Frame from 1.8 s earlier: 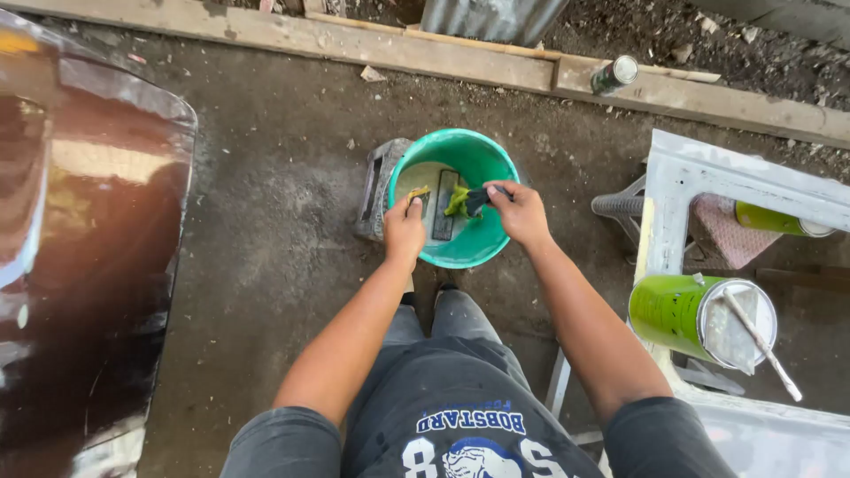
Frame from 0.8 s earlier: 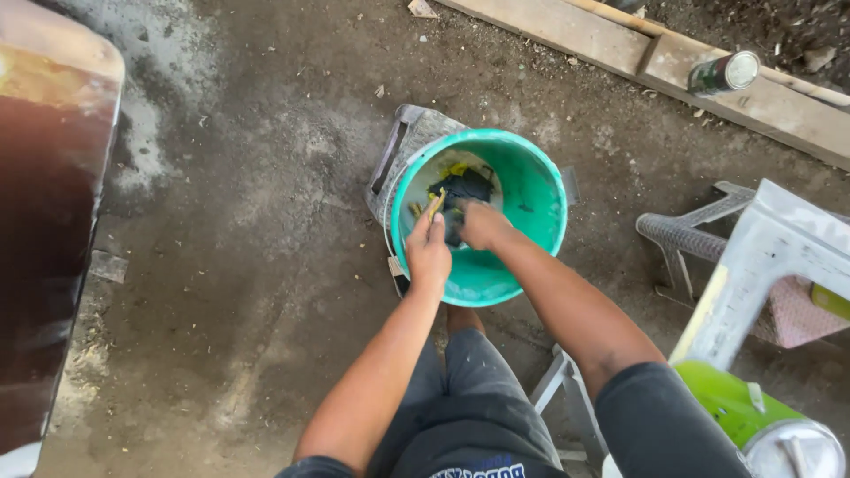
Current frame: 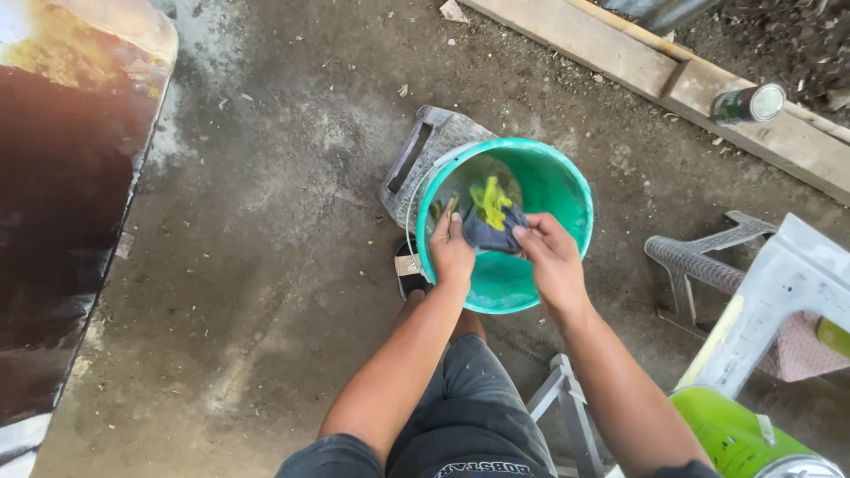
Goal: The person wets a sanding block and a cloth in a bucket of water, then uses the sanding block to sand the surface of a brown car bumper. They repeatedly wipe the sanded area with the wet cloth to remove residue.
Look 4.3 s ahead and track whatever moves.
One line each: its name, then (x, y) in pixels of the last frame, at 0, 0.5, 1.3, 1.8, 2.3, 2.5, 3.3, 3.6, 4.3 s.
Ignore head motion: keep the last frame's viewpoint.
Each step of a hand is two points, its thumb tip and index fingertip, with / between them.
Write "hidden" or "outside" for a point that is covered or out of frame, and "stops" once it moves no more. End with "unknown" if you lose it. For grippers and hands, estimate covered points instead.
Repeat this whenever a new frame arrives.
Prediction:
yellow and gray cloth: (494, 216) (477, 200) (475, 183) (516, 226) (490, 218) (488, 188) (371, 270) (183, 461) outside
small gray sanding pad: (449, 210) (456, 208) (448, 202) (491, 196) (475, 232) (477, 211) (346, 307) outside outside
left hand: (456, 215)/(455, 198) (460, 218)/(460, 204) (453, 217)/(448, 199) (489, 213)/(500, 196) (487, 234)/(487, 216) (486, 221)/(486, 203) (361, 322)/(348, 299) outside outside
right hand: (518, 232)/(515, 227) (483, 180)/(483, 175) (478, 195)/(471, 185) (544, 215)/(536, 188) (498, 208)/(486, 196) (495, 175)/(485, 175) (365, 277)/(357, 277) (188, 472)/(172, 456) outside

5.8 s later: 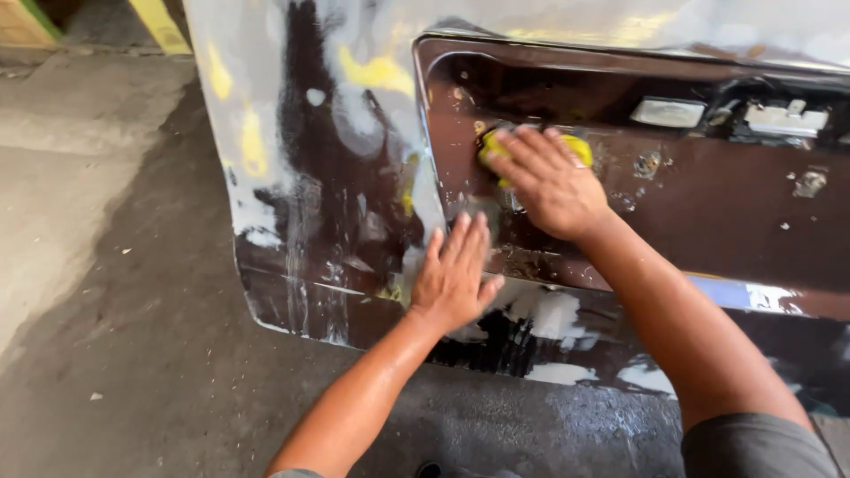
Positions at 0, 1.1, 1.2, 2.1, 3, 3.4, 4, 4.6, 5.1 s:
yellow and gray cloth: (534, 150) (593, 221) (594, 219) (596, 200) (596, 196) (605, 208) (612, 235) (669, 229) (672, 230)
small gray sanding pad: (474, 219) (456, 147) (507, 217) (474, 226) (458, 199) (459, 170) (535, 220) (531, 159) (552, 148)
left hand: (501, 277)/(484, 226) (518, 221)/(468, 156) (545, 285)/(504, 215) (502, 307)/(476, 233) (497, 282)/(463, 210) (519, 240)/(472, 175) (568, 295)/(541, 227) (579, 201)/(520, 159) (616, 220)/(585, 159)
right hand: (508, 189)/(491, 152) (562, 242)/(556, 208) (562, 241)/(558, 206) (579, 221)/(590, 185) (581, 220)/(591, 185) (582, 229)/(594, 192) (600, 262)/(595, 226) (651, 245)/(672, 210) (653, 245)/(675, 210)

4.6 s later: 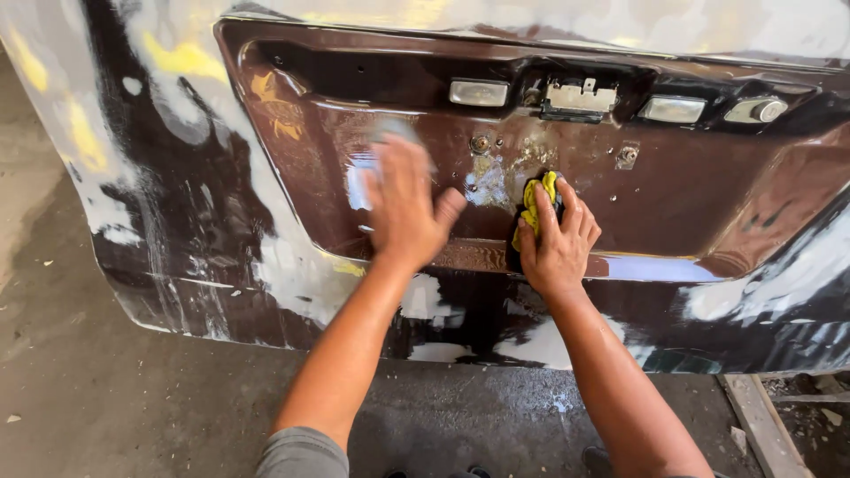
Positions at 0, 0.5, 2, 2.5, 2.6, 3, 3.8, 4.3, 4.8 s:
yellow and gray cloth: (538, 206) (540, 206) (552, 210) (595, 231) (629, 222) (636, 231) (650, 231) (648, 230) (646, 225)
small gray sanding pad: (394, 139) (413, 128) (426, 241) (423, 246) (406, 241) (469, 192) (606, 154) (544, 149) (593, 211)
left hand: (445, 182)/(388, 140) (483, 199)/(452, 138) (476, 277)/(433, 234) (474, 278)/(425, 241) (476, 265)/(423, 237) (543, 238)/(501, 199) (625, 200)/(607, 153) (598, 198)/(573, 152) (618, 265)/(598, 214)
right hand: (524, 223)/(538, 186) (525, 223)/(540, 186) (540, 228)/(550, 197) (601, 252)/(594, 226) (622, 246)/(627, 218) (632, 245)/(634, 221) (643, 243)/(652, 217) stops

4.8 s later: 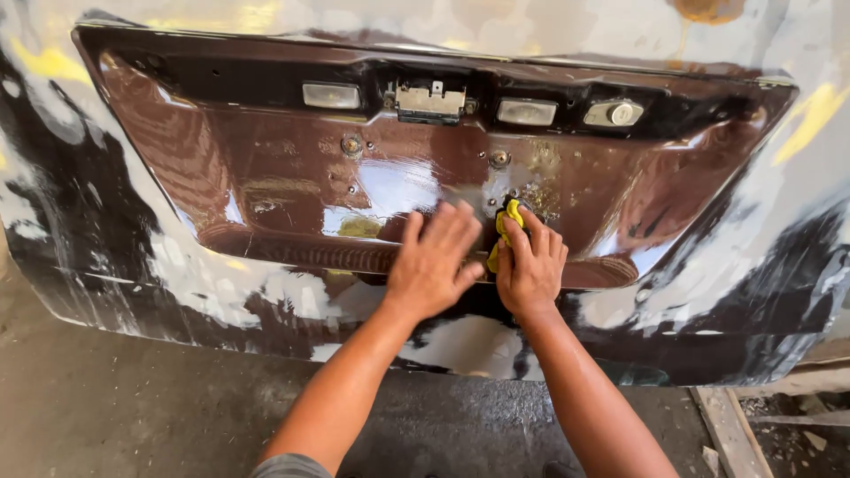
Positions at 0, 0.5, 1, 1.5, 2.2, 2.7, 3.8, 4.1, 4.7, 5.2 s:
yellow and gray cloth: (507, 227) (507, 229) (506, 226) (504, 224) (502, 226) (429, 232) (330, 234) (325, 236) (284, 174) (228, 166)
small gray sanding pad: (458, 212) (357, 187) (361, 213) (372, 231) (353, 185) (335, 222) hidden hidden (410, 215) (469, 198)
left hand: (481, 267)/(466, 215) (432, 233)/(395, 195) (429, 249)/(387, 214) (430, 267)/(387, 233) (427, 242)/(393, 198) (375, 273)/(334, 226) (332, 300)/(300, 256) (321, 257)/(316, 217) (324, 214)/(317, 167) (270, 198)/(248, 160)
right hand: (503, 242)/(507, 217) (501, 241)/(504, 217) (500, 239)/(504, 215) (499, 238)/(503, 211) (496, 237)/(501, 214) (424, 232)/(430, 216) (335, 226)/(335, 224) (329, 235)/(329, 217) (352, 252)/(396, 209) (409, 234)/(451, 194)

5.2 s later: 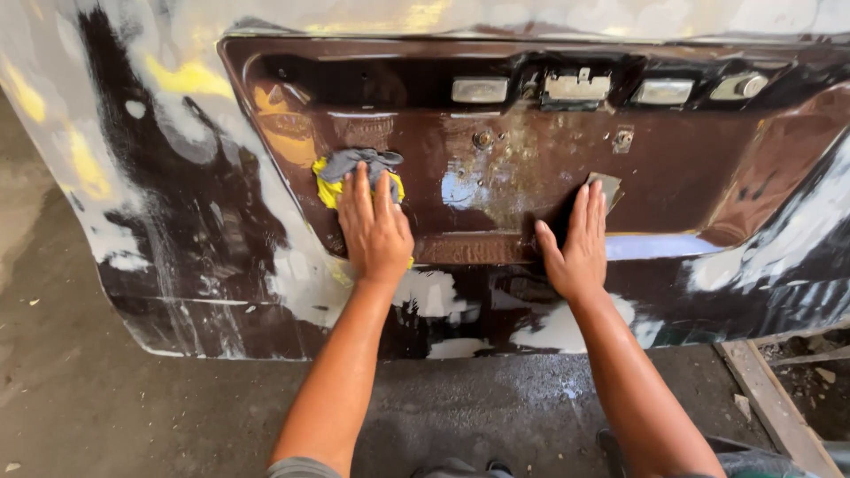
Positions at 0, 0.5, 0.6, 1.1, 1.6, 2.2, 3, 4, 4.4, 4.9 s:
yellow and gray cloth: (359, 177) (361, 213) (365, 224) (342, 178) (338, 176) (330, 175) (333, 175) (336, 180) (337, 175) (342, 180)
small gray sanding pad: (602, 190) (452, 145) (449, 187) (416, 187) (399, 137) (403, 172) (413, 119) (430, 148) (399, 204) (519, 203)
left hand: (396, 206)/(383, 170) (391, 244)/(384, 212) (392, 252)/(386, 224) (374, 210)/(361, 170) (372, 209)/(358, 172) (367, 206)/(350, 169) (364, 207)/(355, 172) (366, 207)/(355, 172) (370, 206)/(359, 174) (373, 208)/(365, 173)
right hand: (537, 229)/(577, 188) (414, 213)/(431, 162) (433, 230)/(448, 182) (415, 259)/(400, 212) (396, 195)/(408, 135) (403, 211)/(417, 149) (400, 180)/(400, 132) (402, 199)/(434, 142) (388, 277)/(391, 216) (455, 247)/(502, 204)

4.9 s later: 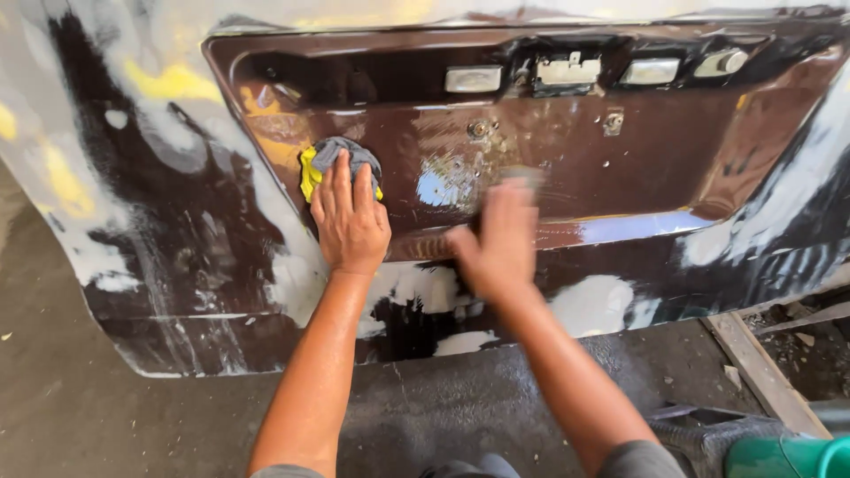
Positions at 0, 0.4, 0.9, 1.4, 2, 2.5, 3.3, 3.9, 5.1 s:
yellow and gray cloth: (339, 167) (342, 164) (515, 183) (590, 178) (485, 171) (488, 169) (577, 169) (579, 169) (571, 169)
small gray sanding pad: (517, 185) (643, 182) (671, 210) (685, 212) (676, 218) (647, 214) (767, 124) (692, 124) (735, 108)
left hand: (371, 195)/(362, 159) (374, 197)/(366, 161) (529, 225)/(535, 188) (595, 215)/(615, 184) (515, 193)/(498, 162) (516, 192)/(500, 162) (601, 206)/(603, 168) (602, 207)/(604, 170) (596, 206)/(594, 170)
right hand: (454, 232)/(500, 187) (587, 217)/(627, 180) (636, 254)/(650, 219) (659, 253)/(676, 216) (645, 259)/(661, 221) (628, 266)/(634, 223) (693, 185)/(749, 133) (644, 198)/(649, 144) (660, 147)/(713, 108)

